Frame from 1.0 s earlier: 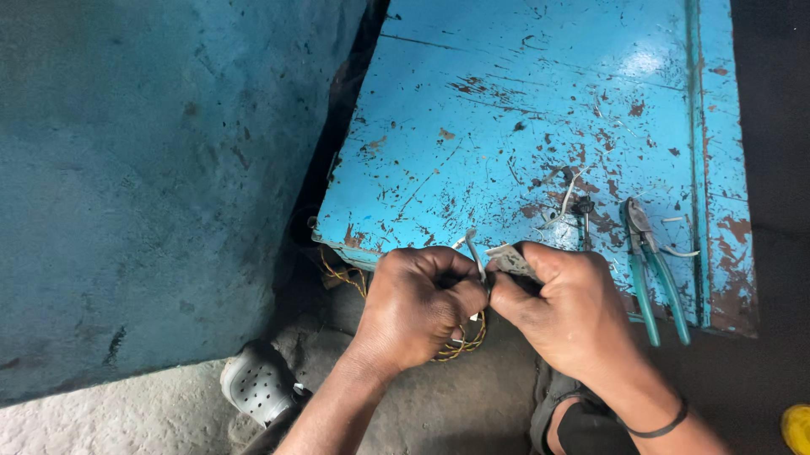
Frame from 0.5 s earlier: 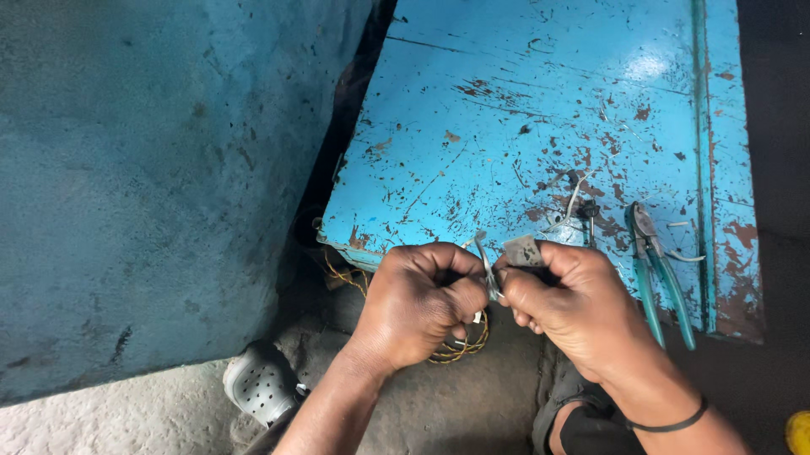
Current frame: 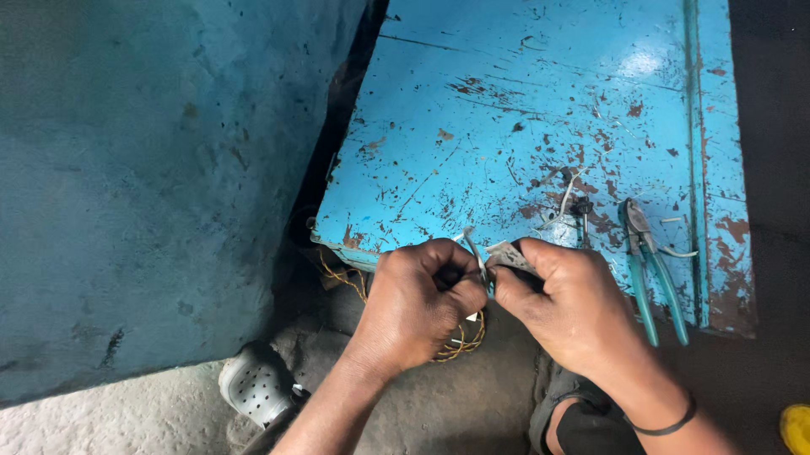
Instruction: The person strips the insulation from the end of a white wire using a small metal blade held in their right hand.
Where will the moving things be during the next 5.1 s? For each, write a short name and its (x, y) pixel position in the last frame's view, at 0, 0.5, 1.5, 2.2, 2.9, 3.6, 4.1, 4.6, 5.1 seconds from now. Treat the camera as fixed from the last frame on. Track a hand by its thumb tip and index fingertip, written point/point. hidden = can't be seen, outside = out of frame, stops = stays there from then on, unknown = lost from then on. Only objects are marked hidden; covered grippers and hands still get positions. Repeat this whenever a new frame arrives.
white insulated wire: (482, 268) (483, 264) (480, 264) (464, 257) (472, 272) (463, 269) (469, 271) (470, 270) (479, 276)
small flat metal blade: (509, 258) (512, 253) (513, 245) (485, 269) (504, 278) (476, 294) (483, 287) (484, 289) (519, 271)
left hand: (479, 287)/(474, 280) (478, 278)/(479, 277) (471, 271)/(467, 271) (459, 282)/(456, 268) (461, 288)/(463, 281) (469, 297)/(452, 280) (459, 291)/(457, 283) (462, 292)/(457, 287) (477, 283)/(476, 286)
right hand: (497, 278)/(514, 279) (500, 272)/(504, 278) (494, 264)/(488, 266) (482, 276)/(489, 265) (483, 282)/(486, 264) (481, 309)/(478, 280) (475, 303)/(481, 275) (475, 309)/(483, 279) (491, 287)/(497, 287)

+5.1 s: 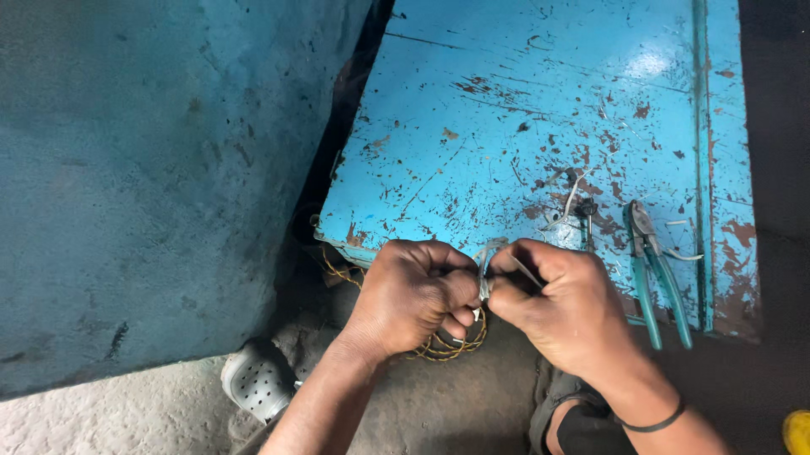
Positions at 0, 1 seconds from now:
right hand: (494, 287)/(500, 287) (500, 279)/(501, 266)

